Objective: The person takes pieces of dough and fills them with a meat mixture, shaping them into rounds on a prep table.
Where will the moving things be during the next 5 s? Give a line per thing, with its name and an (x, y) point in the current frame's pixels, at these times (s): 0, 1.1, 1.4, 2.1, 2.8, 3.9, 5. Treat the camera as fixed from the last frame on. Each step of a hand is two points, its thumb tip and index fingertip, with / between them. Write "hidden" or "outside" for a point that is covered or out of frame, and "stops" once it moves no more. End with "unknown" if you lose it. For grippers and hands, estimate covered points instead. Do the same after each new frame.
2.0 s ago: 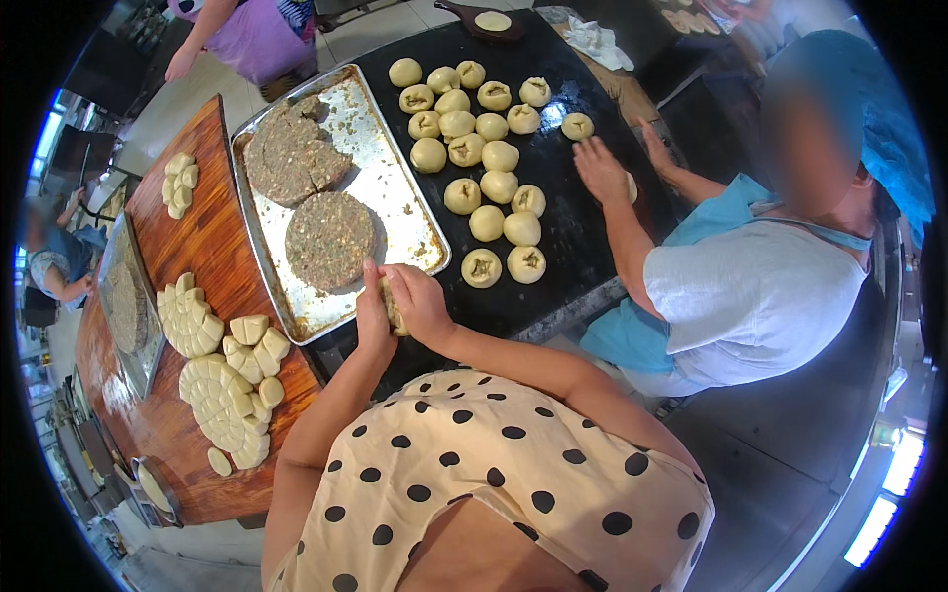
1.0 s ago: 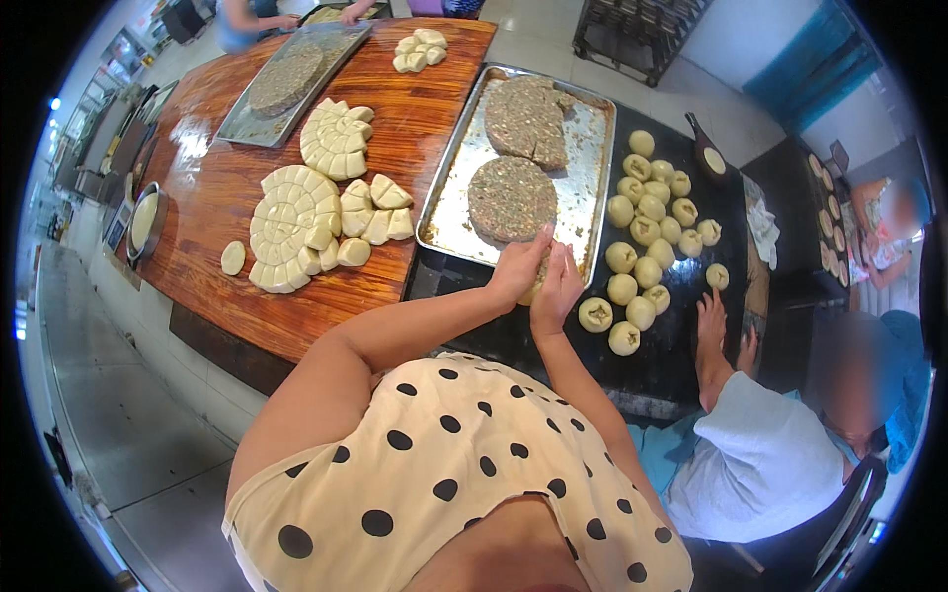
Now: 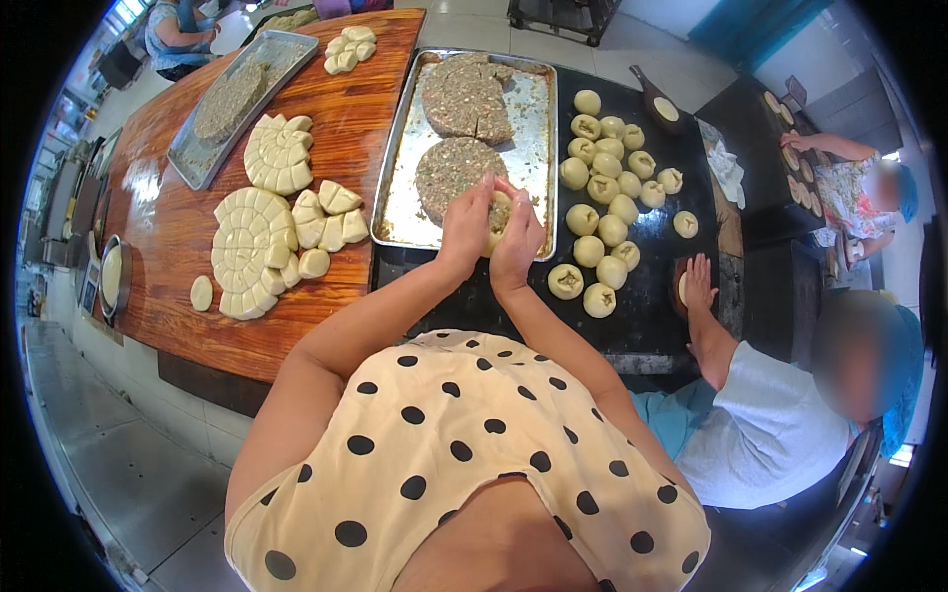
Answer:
meat-filled dough ball: (496, 219) (505, 210) (525, 224) (529, 258) (548, 254) (551, 252) (519, 243)
left hand: (492, 178)/(507, 199) (510, 188)/(519, 184) (517, 203)/(527, 194) (544, 241)/(543, 223) (562, 238)/(563, 216) (549, 206)/(577, 211) (510, 198)/(542, 205)
right hand: (524, 194)/(500, 184) (480, 231)/(534, 172) (484, 249)/(540, 183) (506, 272)/(564, 218) (529, 253)/(560, 213) (534, 242)/(549, 235) (528, 229)/(548, 204)

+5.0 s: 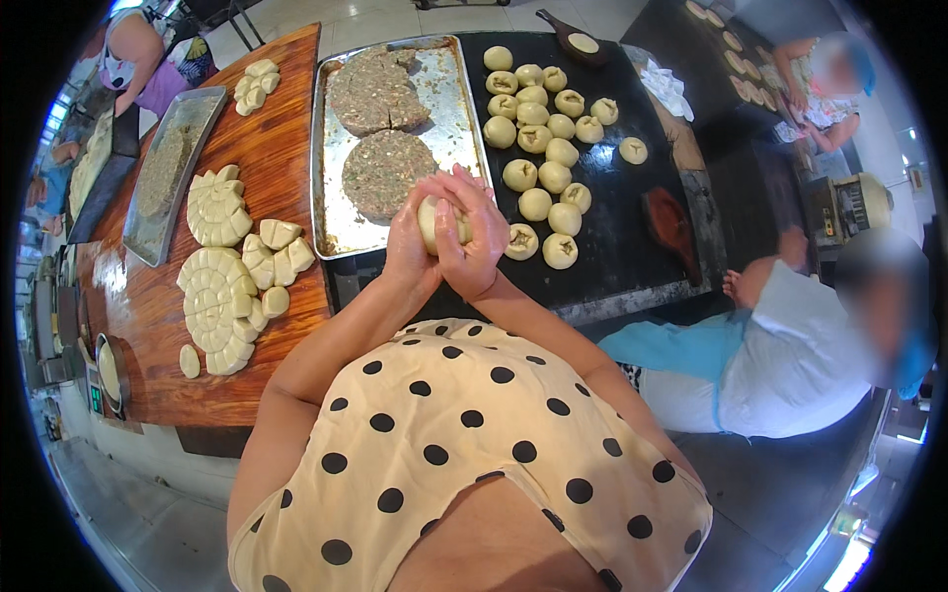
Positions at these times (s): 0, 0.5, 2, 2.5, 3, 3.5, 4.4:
meat-filled dough ball: (443, 223) (465, 259) (542, 187) (605, 146) stops
pale dough piece: (274, 302) (274, 302) (274, 302) (274, 302) (274, 302) (270, 304) (430, 295)
left hand: (420, 182)/(457, 177) (466, 180)/(512, 206) (470, 178)/(491, 198) (408, 230)/(421, 239) (369, 292)/(379, 293) (248, 312)/(235, 301) (409, 313)/(415, 305)
right hand: (436, 208)/(446, 177) (448, 248)/(447, 216) (573, 161)/(550, 162) (544, 172)/(544, 163) (403, 272)/(394, 269) (289, 314)/(271, 289) (433, 311)/(436, 284)

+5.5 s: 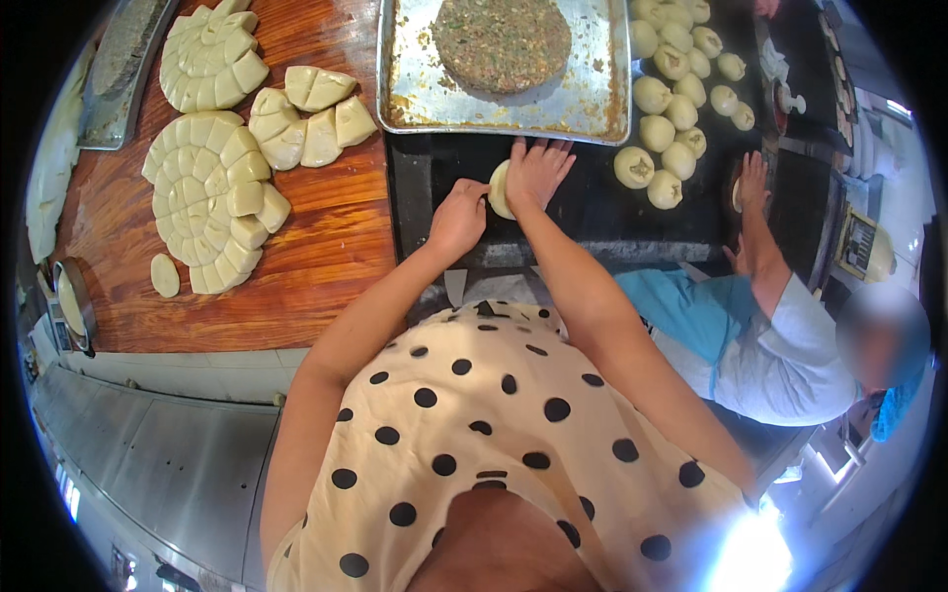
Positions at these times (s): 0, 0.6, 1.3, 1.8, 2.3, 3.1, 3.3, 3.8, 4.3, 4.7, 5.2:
pale dough piece: (504, 189) (508, 187) (523, 191) (506, 182) (500, 165) (483, 142) (487, 156) (502, 176) (524, 174) (567, 108) (580, 125)
portion of meat filling: hidden hidden hidden hidden hidden (557, 40) (565, 62) (576, 66) (597, 47) (574, 94) (574, 112)
left hand: (479, 197)/(486, 181) (504, 232)/(502, 177) (514, 224)/(522, 162) (480, 187)/(466, 168) (478, 145)/(497, 142) (476, 127)/(478, 131) (482, 139)/(483, 141) (498, 166)/(499, 160) (515, 158)/(517, 152) (551, 62)/(572, 63) (574, 77)/(579, 81)
right hand: (514, 134)/(557, 127) (524, 157)/(559, 145) (544, 169)/(566, 154) (512, 184)/(532, 182) (564, 94)/(566, 89) (555, 26)/(559, 23) (575, 44)/(576, 51) (601, 68)/(565, 37) (601, 55)/(597, 34) (559, 116)/(584, 60) (642, 101)/(593, 76)

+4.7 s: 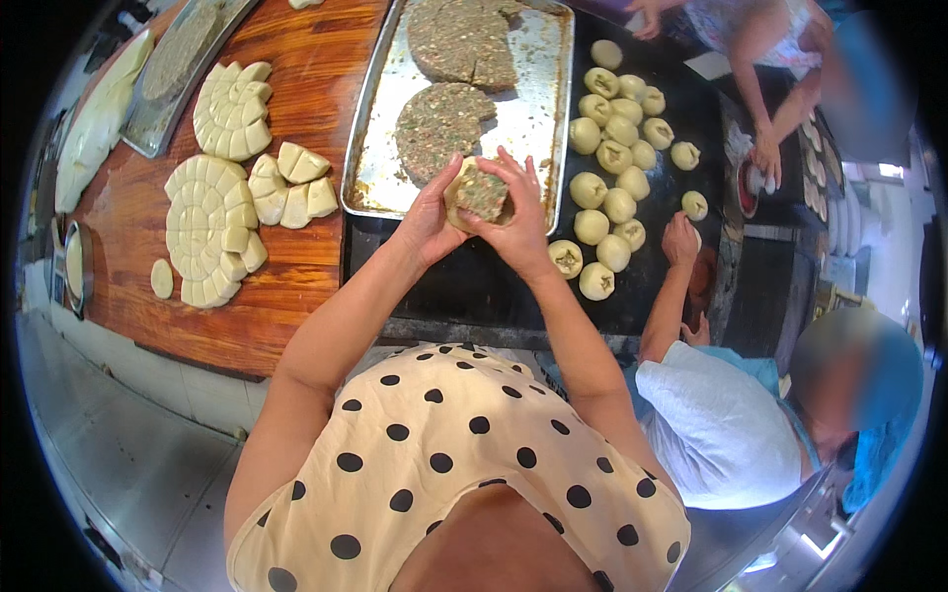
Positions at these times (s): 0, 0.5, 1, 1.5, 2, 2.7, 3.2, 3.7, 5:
pale dough piece: (471, 204) (487, 219) (491, 191) (472, 205) (455, 219) hidden hidden hidden hidden
portion of meat filling: (481, 192) (487, 208) (495, 199) (474, 201) (459, 204) hidden hidden hidden hidden
left hand: (462, 165)/(489, 165) (481, 178)/(496, 181) (498, 176)/(500, 172) (465, 166)/(483, 174) (439, 162)/(473, 188) (442, 164)/(460, 158) (451, 146)/(470, 169) (429, 168)/(457, 163) (493, 168)/(487, 197)
right hand: (468, 211)/(486, 163) (548, 197)/(515, 176) (525, 178)/(516, 163) (502, 173)/(490, 166) (481, 173)/(462, 165) (458, 170)/(460, 158) (475, 177)/(467, 158) (463, 189)/(461, 168) (507, 190)/(490, 173)

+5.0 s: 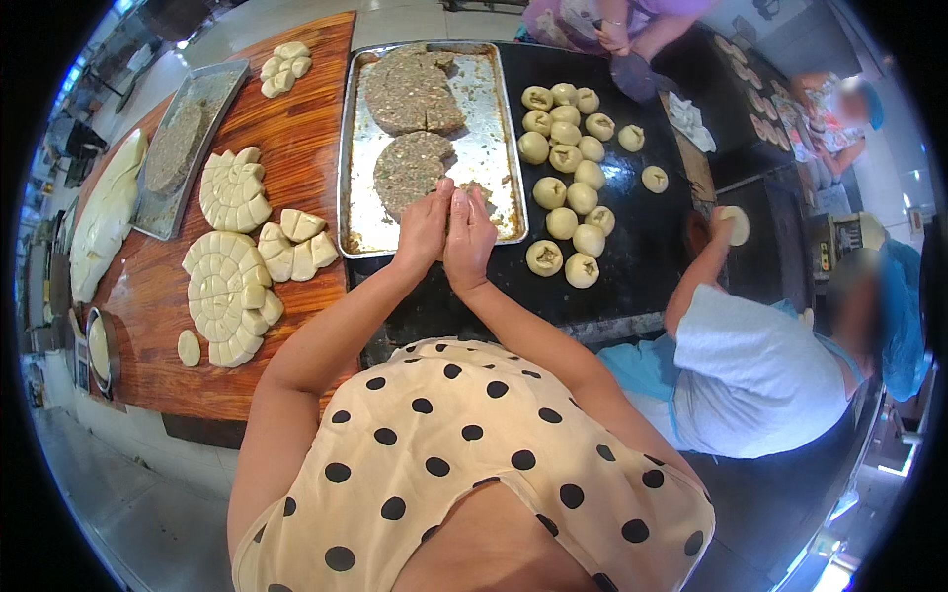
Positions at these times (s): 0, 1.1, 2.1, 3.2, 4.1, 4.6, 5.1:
pale dough piece: hidden (451, 231) hidden (455, 252) (479, 253) (491, 246) (519, 281)
left hand: (451, 185)/(456, 213) (456, 220)/(468, 207) (490, 211)/(496, 216) (438, 188)/(482, 206) (476, 203)/(505, 221) (484, 207)/(505, 208) (524, 242)/(539, 247)
right hand: (462, 195)/(449, 189) (431, 262)/(458, 176) (488, 215)/(493, 181) (426, 262)/(447, 204) (452, 259)/(464, 209) (505, 228)/(499, 205) (506, 261)/(511, 238)

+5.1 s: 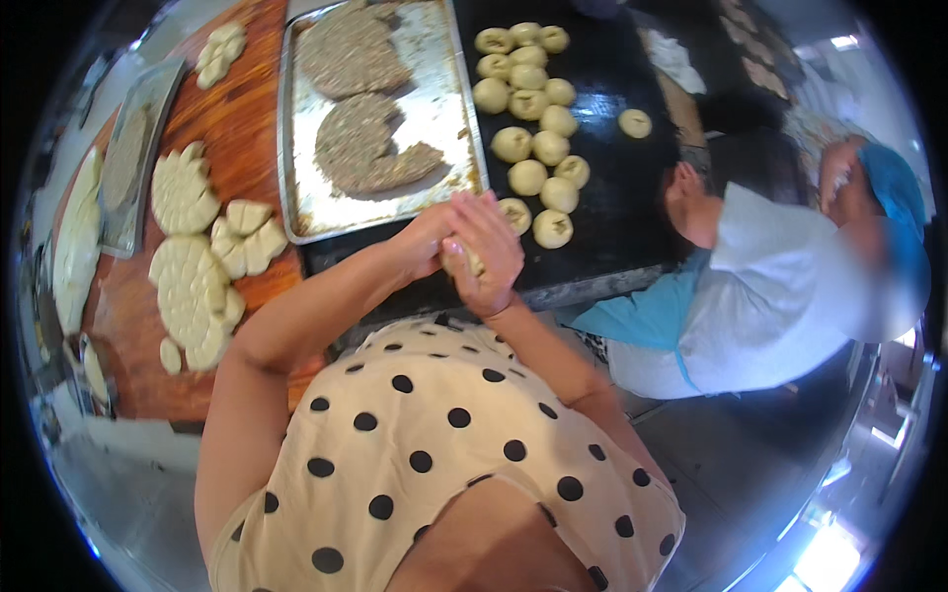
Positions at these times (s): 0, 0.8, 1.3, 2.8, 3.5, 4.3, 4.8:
pale dough piece: (468, 259) (518, 173) (593, 140) stops
pale dough piece: (271, 237) (271, 237) (271, 237) (302, 275) (412, 283) (401, 283) (391, 282)
left hand: (475, 210)/(494, 213) (475, 151)/(498, 167) (353, 258)/(360, 259) (301, 299)/(283, 281) (406, 301)/(403, 279) (368, 302)/(374, 294) (391, 313)/(394, 307)
right hand: (448, 241)/(451, 214) (547, 152)/(527, 148) (550, 132)/(548, 122) (321, 292)/(312, 254) (427, 258)/(436, 246) (396, 235)/(428, 217) (390, 259)/(407, 228)

